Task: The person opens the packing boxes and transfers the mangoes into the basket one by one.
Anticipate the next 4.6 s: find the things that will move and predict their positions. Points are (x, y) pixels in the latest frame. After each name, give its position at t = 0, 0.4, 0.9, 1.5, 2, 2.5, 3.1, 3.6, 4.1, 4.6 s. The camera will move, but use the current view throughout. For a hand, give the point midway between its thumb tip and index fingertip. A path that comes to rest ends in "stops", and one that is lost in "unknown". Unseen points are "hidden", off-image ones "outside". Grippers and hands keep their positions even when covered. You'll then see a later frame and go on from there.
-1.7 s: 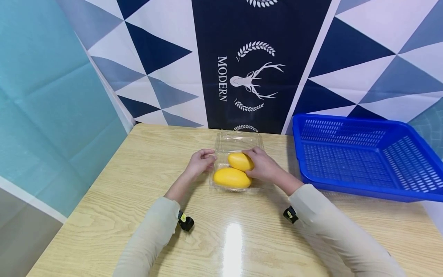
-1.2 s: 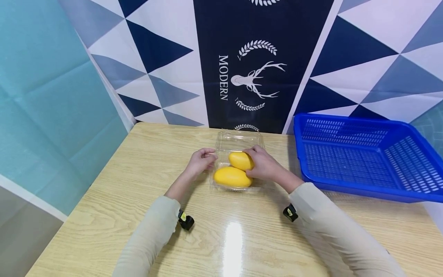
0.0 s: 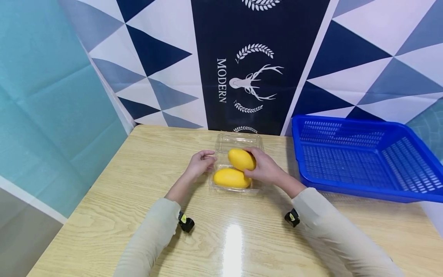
yellow mango: (242, 160) (242, 159) (243, 159) (243, 158) (244, 158) (244, 157) (245, 156) (247, 155) (249, 154) (252, 153)
right hand: (251, 160) (251, 160) (251, 159) (252, 157) (253, 155) (254, 154) (255, 153) (257, 152) (260, 151) (263, 149)

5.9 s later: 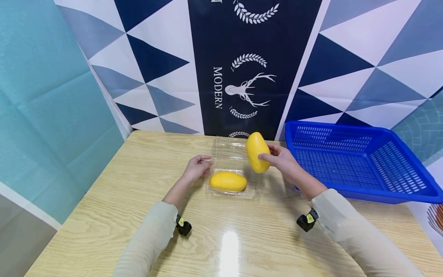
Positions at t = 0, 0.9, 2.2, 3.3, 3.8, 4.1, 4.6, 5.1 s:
yellow mango: (258, 152) (262, 151) (271, 148) (280, 146) (285, 145) (287, 144) (290, 144) (292, 143)
right hand: (268, 150) (272, 147) (281, 143) (290, 142) (296, 140) (299, 140) (302, 139) (304, 139)

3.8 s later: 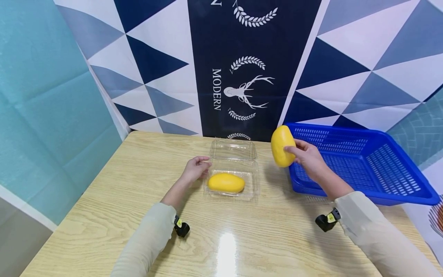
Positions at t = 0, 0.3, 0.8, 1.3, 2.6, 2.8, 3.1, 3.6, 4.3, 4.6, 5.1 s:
yellow mango: (283, 146) (285, 146) (288, 146) (290, 145) (297, 145) (299, 145) (301, 145) (304, 146) (308, 148) (309, 149) (313, 150)
right hand: (294, 142) (297, 141) (300, 141) (301, 141) (309, 140) (311, 141) (313, 142) (315, 143) (318, 144) (321, 145) (324, 146)

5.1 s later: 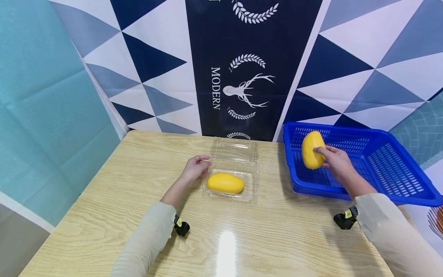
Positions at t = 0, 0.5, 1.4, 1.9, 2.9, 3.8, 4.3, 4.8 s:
yellow mango: (314, 150) (317, 151) (317, 153) (318, 154) (314, 160) (311, 165) stops

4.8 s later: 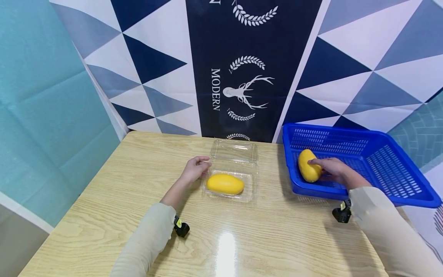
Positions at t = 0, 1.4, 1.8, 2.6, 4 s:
right hand: (321, 162) (322, 155) (324, 152) (323, 147) (312, 144)

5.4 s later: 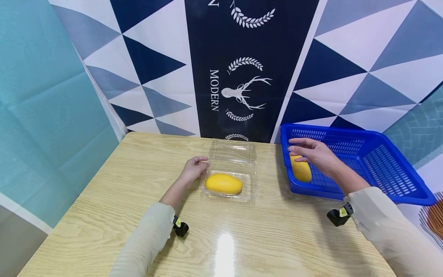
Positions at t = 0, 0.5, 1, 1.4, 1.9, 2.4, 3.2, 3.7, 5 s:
right hand: (297, 144) (291, 146) (284, 146) (280, 148) (275, 149) (269, 150) (261, 154) (257, 156) (250, 162)

